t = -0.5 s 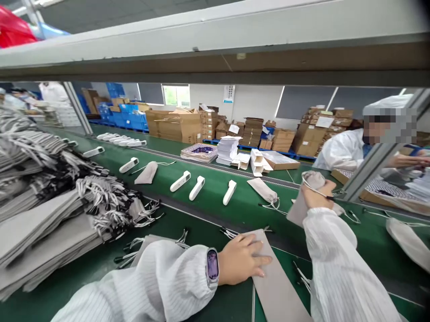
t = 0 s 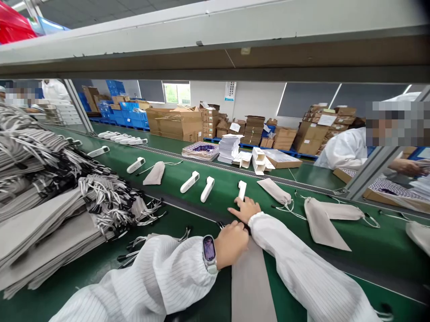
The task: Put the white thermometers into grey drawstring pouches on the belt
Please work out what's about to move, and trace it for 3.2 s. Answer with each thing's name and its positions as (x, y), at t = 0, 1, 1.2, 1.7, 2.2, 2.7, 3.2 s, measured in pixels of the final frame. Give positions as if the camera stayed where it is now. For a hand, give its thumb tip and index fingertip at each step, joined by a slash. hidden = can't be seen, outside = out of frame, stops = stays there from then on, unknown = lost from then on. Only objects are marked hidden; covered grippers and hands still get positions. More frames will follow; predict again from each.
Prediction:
white thermometer: (241, 191) (262, 187) (255, 189) hidden hidden hidden hidden
white thermometer: (207, 189) (207, 189) (207, 189) (207, 189) (207, 189) (262, 207) (279, 201)
grey drawstring pouch: (250, 284) (269, 264) (261, 255) (292, 257) (314, 238) (326, 227) (326, 227)
grey drawstring pouch: hidden hidden (294, 266) (294, 266) (294, 266) (260, 283) (261, 283)
left hand: (249, 247)/(246, 243) (257, 220)/(248, 222) (251, 206)/(246, 211) (253, 209)/(247, 222) (257, 230)/(262, 224) (250, 251)/(250, 248) (246, 236)/(245, 231)
right hand: (232, 206)/(238, 202) (256, 184)/(263, 165) (256, 180)/(252, 181) (267, 179)/(265, 186) unknown

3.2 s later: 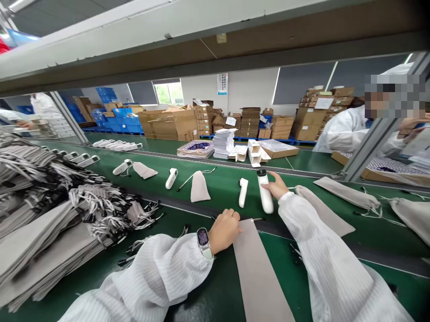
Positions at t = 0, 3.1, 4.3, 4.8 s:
white thermometer: (243, 191) (307, 193) (311, 193) (288, 182)
grey drawstring pouch: (259, 273) outside stops
grey drawstring pouch: hidden hidden (253, 313) (301, 318)
bunch of grey drawstring pouches: hidden hidden (235, 313) outside
right hand: (262, 185)/(269, 172) (309, 198)/(310, 194) (315, 198)/(315, 192) (294, 161)/(299, 142)

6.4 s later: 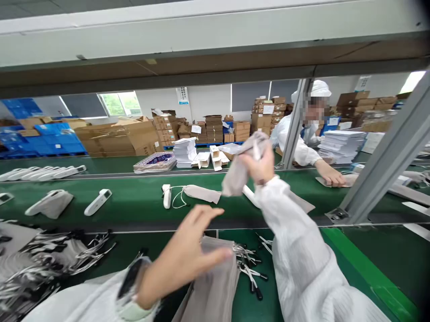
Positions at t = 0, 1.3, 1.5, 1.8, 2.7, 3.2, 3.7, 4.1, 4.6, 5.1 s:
white thermometer: (250, 195) (263, 186) (265, 187) (267, 187) (236, 180) (218, 192) hidden hidden hidden hidden
white thermometer: (167, 195) (167, 195) (167, 195) (167, 195) (167, 195) (167, 195) (167, 195) (208, 191) (235, 188) (252, 186)
grey drawstring pouch: (243, 165) (314, 195) (314, 195) (314, 195) (314, 195) (314, 195) (314, 195) (314, 195) (314, 195) hidden
grey drawstring pouch: hidden hidden (258, 313) (258, 313) (244, 301) (231, 277) (170, 276) (192, 240) (228, 195) (271, 199)
grey drawstring pouch: hidden hidden hidden hidden hidden hidden (231, 288) (231, 288) (250, 270) (233, 307)
bunch of grey drawstring pouches: (216, 282) (190, 303) (195, 296) (178, 264) stops
left hand: (225, 253)/(221, 219) (193, 294)/(195, 258) (187, 279)/(192, 261) (207, 279)/(218, 263) (229, 268)/(232, 268) (228, 224)/(220, 231) (197, 196)/(194, 205) (196, 196)/(203, 206) (262, 310)/(265, 262) (233, 257)/(233, 253)
right hand: (237, 161)/(249, 144) (266, 187)/(267, 185) (271, 186)/(269, 185) (272, 186)/(271, 185) (233, 168)/(236, 159) (220, 178)/(223, 166) (199, 191)/(205, 212) (219, 185)/(217, 194) (230, 180)/(237, 173) (255, 193)/(257, 178)

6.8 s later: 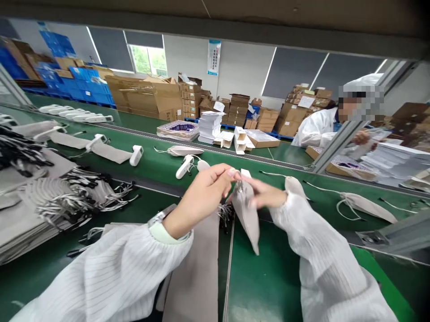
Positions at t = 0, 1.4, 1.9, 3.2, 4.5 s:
white thermometer: (245, 174) (268, 183) (266, 170) (277, 167) hidden
grey drawstring pouch: (247, 215) (348, 209) (348, 209) (348, 209) hidden
grey drawstring pouch: (195, 268) (227, 271) (232, 268) (227, 273) (221, 249)
left hand: (239, 172)/(244, 188) (223, 217)/(229, 219) (238, 217)/(233, 219) (215, 221)/(221, 224) (236, 183)/(226, 188)

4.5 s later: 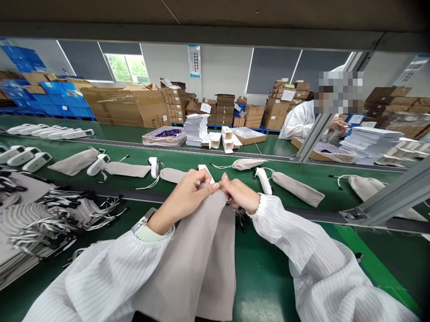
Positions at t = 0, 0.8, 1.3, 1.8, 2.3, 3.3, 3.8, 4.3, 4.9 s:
white thermometer: (263, 181) (278, 176) (283, 174) (291, 163) (244, 161) hidden hidden hidden hidden
white thermometer: (205, 172) (205, 172) (205, 172) (205, 172) (205, 172) (205, 172) (205, 172) (279, 176) (254, 163)
grey drawstring pouch: (191, 250) (252, 176) (254, 181) (254, 181) (254, 181) (254, 181) hidden hidden hidden
grey drawstring pouch: (220, 273) (220, 273) (231, 264) (221, 261) (213, 259) (245, 237) (297, 142) (310, 181) (310, 181)
grey drawstring pouch: hidden hidden hidden hidden hidden hidden (246, 245) (227, 262) (227, 264)
bunch of grey drawstring pouches: (218, 279) (218, 279) (218, 279) (218, 279) (218, 279) (218, 279) (244, 249) (226, 270) (226, 270)
left hand: (217, 183)/(209, 189) (234, 219)/(235, 204) (221, 213)/(226, 216) (216, 213)/(221, 215) (200, 210)/(207, 213) (228, 195)/(210, 215) (228, 208)/(226, 193) (204, 212)/(215, 212) (213, 215)/(216, 220)
right hand: (224, 172)/(225, 193) (254, 164)/(264, 157) (285, 181)/(287, 173) (292, 167)/(297, 161) (246, 156)/(249, 150) (248, 157)/(242, 170) (288, 149)/(302, 133) (281, 177)/(282, 169) (259, 152)/(268, 140)

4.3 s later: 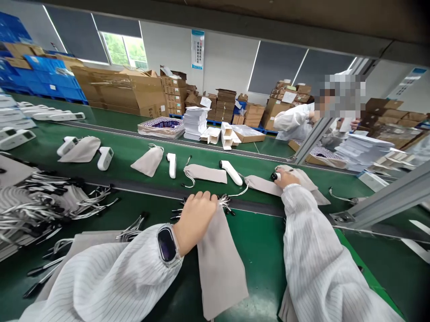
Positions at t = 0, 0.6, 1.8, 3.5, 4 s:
white thermometer: (277, 177) (254, 162) hidden hidden hidden
white thermometer: (231, 173) (231, 173) (231, 173) (231, 173) (298, 159)
grey drawstring pouch: (220, 259) (221, 262) (245, 227) hidden hidden
left hand: (200, 208)/(211, 209) (210, 211)/(211, 217) (219, 183)/(220, 205) (222, 223)/(232, 224) (222, 219)/(222, 225)
right hand: (278, 178)/(279, 170) (260, 151)/(269, 140) (246, 164)/(235, 164) unknown

